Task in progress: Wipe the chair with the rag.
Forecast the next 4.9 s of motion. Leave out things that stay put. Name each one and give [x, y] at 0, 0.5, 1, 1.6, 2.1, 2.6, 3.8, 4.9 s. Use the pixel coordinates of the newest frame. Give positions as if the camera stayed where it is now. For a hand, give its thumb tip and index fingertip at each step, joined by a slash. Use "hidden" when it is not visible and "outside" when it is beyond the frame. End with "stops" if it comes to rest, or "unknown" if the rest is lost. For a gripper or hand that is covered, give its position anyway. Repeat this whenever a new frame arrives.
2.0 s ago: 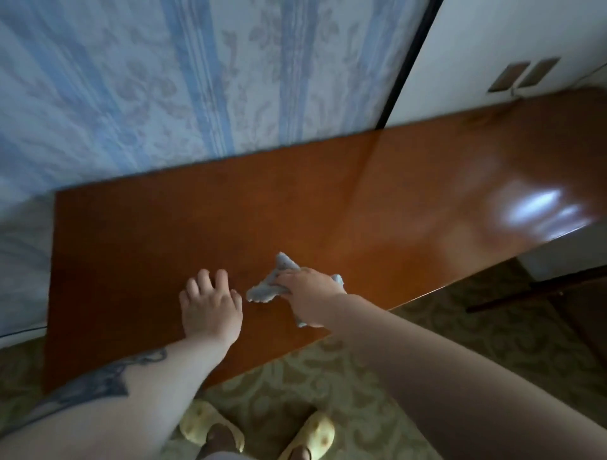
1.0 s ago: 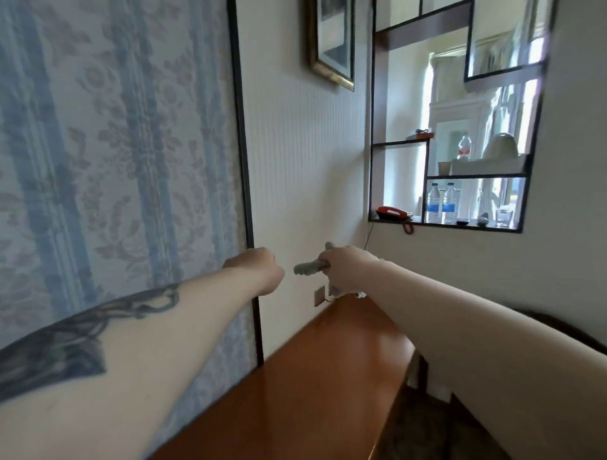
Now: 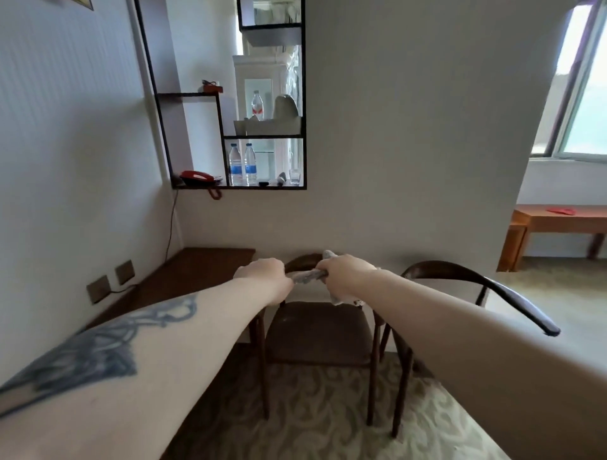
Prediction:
gray-blue rag: [315, 274] [314, 252] [303, 241] [281, 242] [281, 264] [284, 280] [261, 295] [260, 299]
left hand: [288, 276]/[280, 277] [254, 250]/[253, 253] [264, 241]/[263, 244] [243, 242]/[241, 245] [246, 264]/[246, 266] [251, 278]/[251, 278] [259, 289]/[269, 284] [257, 297]/[265, 289]
right hand: [330, 293]/[316, 275] [321, 261]/[312, 252] [310, 246]/[301, 242] [288, 246]/[279, 244] [283, 266]/[276, 263] [288, 286]/[278, 280] [264, 297]/[259, 298] [262, 305]/[257, 303]

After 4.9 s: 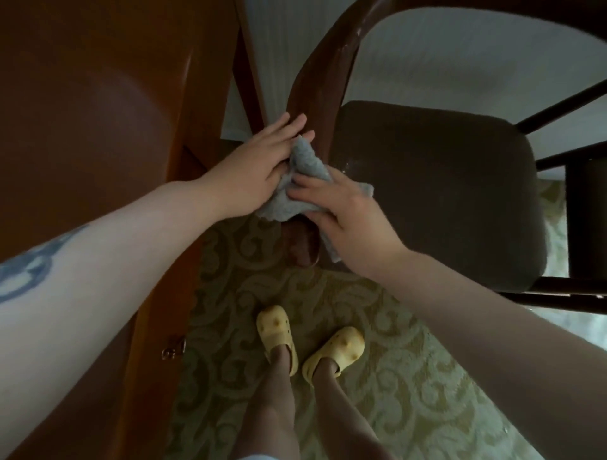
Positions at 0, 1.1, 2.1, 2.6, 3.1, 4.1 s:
gray-blue rag: [302, 185] [301, 197] [309, 102] [322, 76] [336, 17] [306, 65]
left hand: [286, 162]/[313, 126] [282, 201]/[293, 188] [273, 121]/[268, 124] [293, 98]/[290, 122] [290, 99]/[296, 129] [293, 97]/[299, 128]
right hand: [309, 214]/[289, 197] [301, 229]/[278, 212] [317, 150]/[287, 118] [359, 104]/[314, 81] [351, 59]/[323, 34] [336, 93]/[296, 83]

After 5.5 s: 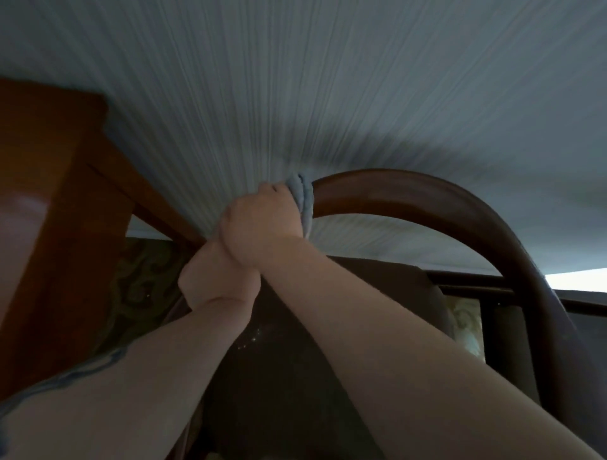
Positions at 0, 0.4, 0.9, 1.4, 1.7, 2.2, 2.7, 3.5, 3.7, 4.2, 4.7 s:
gray-blue rag: [299, 197] [302, 189] [319, 174] [314, 178] [394, 171] [414, 179] [413, 175] [520, 239] [524, 236] [572, 326] [573, 345]
left hand: [235, 239]/[230, 244] [232, 232]/[235, 245] [231, 221]/[239, 238] [272, 192]/[283, 213] [289, 188]/[294, 187] [332, 173]/[322, 181] [348, 184]/[343, 160] [443, 198]/[457, 164] [496, 223]/[505, 196] [547, 285]/[545, 253] [565, 308]/[559, 277]
right hand: [224, 207]/[239, 219] [230, 208]/[239, 208] [285, 182]/[293, 182] [314, 210]/[289, 184] [370, 189]/[385, 156] [355, 147]/[352, 161] [406, 212]/[408, 165] [497, 237]/[522, 216] [502, 228]/[510, 207] [547, 326]/[579, 310] [534, 336]/[585, 329]

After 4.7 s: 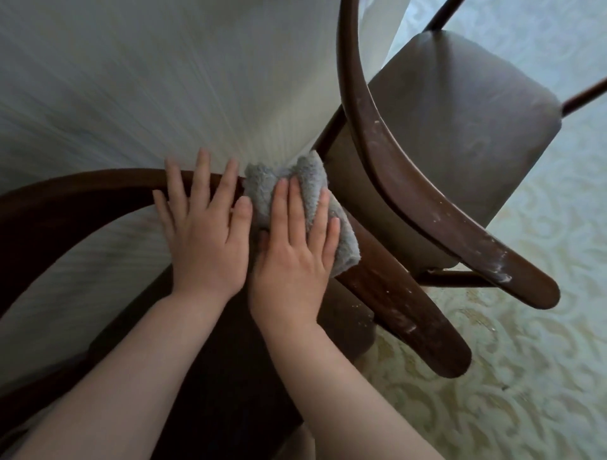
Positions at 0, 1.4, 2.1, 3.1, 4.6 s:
gray-blue rag: [299, 204] [454, 340] [418, 303] [343, 262] [335, 379]
left hand: [240, 193]/[229, 155] [360, 271]/[356, 225] [378, 294]/[373, 245] [411, 336]/[371, 309] [277, 402]/[251, 374]
right hand: [268, 229]/[290, 182] [440, 357]/[463, 333] [426, 319]/[437, 281] [357, 301]/[323, 258] [353, 403]/[333, 382]

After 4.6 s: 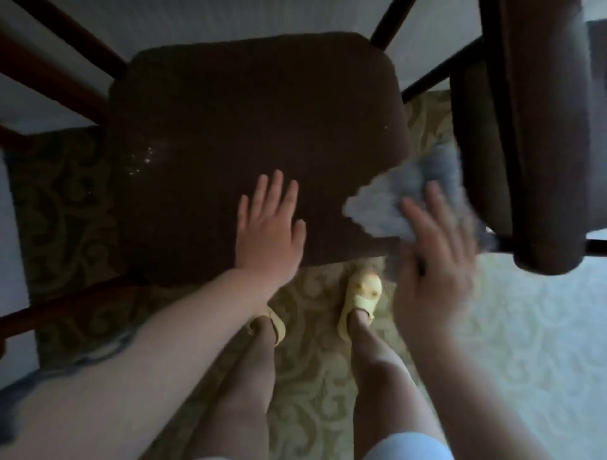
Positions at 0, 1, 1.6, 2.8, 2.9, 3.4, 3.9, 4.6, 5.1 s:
gray-blue rag: [413, 199] [353, 195] [358, 169] [337, 123] [406, 122] [299, 151] [410, 175] [376, 154] [258, 150]
left hand: [301, 213]/[293, 173] [345, 215]/[342, 171] [292, 208]/[280, 170] [270, 182]/[251, 147] [271, 174]/[251, 138] [279, 164]/[260, 131] [284, 177]/[273, 144] [284, 163]/[274, 132] [243, 160]/[218, 136]
right hand: [409, 236]/[409, 200] [344, 227]/[351, 200] [351, 201]/[344, 171] [338, 154]/[338, 124] [395, 144]/[408, 123] [322, 172]/[304, 146] [388, 200]/[405, 174] [357, 187]/[362, 152] [279, 183]/[249, 170]

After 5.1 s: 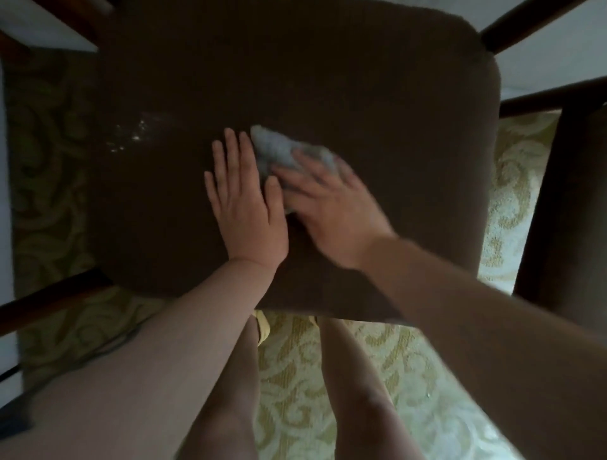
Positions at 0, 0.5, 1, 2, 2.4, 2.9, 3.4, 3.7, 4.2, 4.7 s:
gray-blue rag: [289, 161] [368, 68] [263, 29] [133, 149] [81, 128] [110, 161] [120, 159] [149, 211] [379, 205] [229, 311]
left hand: [266, 173]/[241, 131] [228, 195]/[199, 152] [234, 174]/[205, 135] [150, 244]/[100, 222] [121, 213]/[99, 187] [149, 255]/[94, 253] [120, 294]/[73, 275] [119, 285]/[79, 261] [202, 202]/[176, 162] [198, 199]/[162, 159]
right hand: [305, 210]/[272, 183] [356, 127]/[351, 81] [282, 72]/[258, 25] [213, 174]/[187, 126] [108, 169]/[82, 140] [161, 198]/[115, 172] [165, 206]/[114, 173] [206, 231]/[159, 217] [356, 258]/[371, 207] [242, 338]/[214, 315]

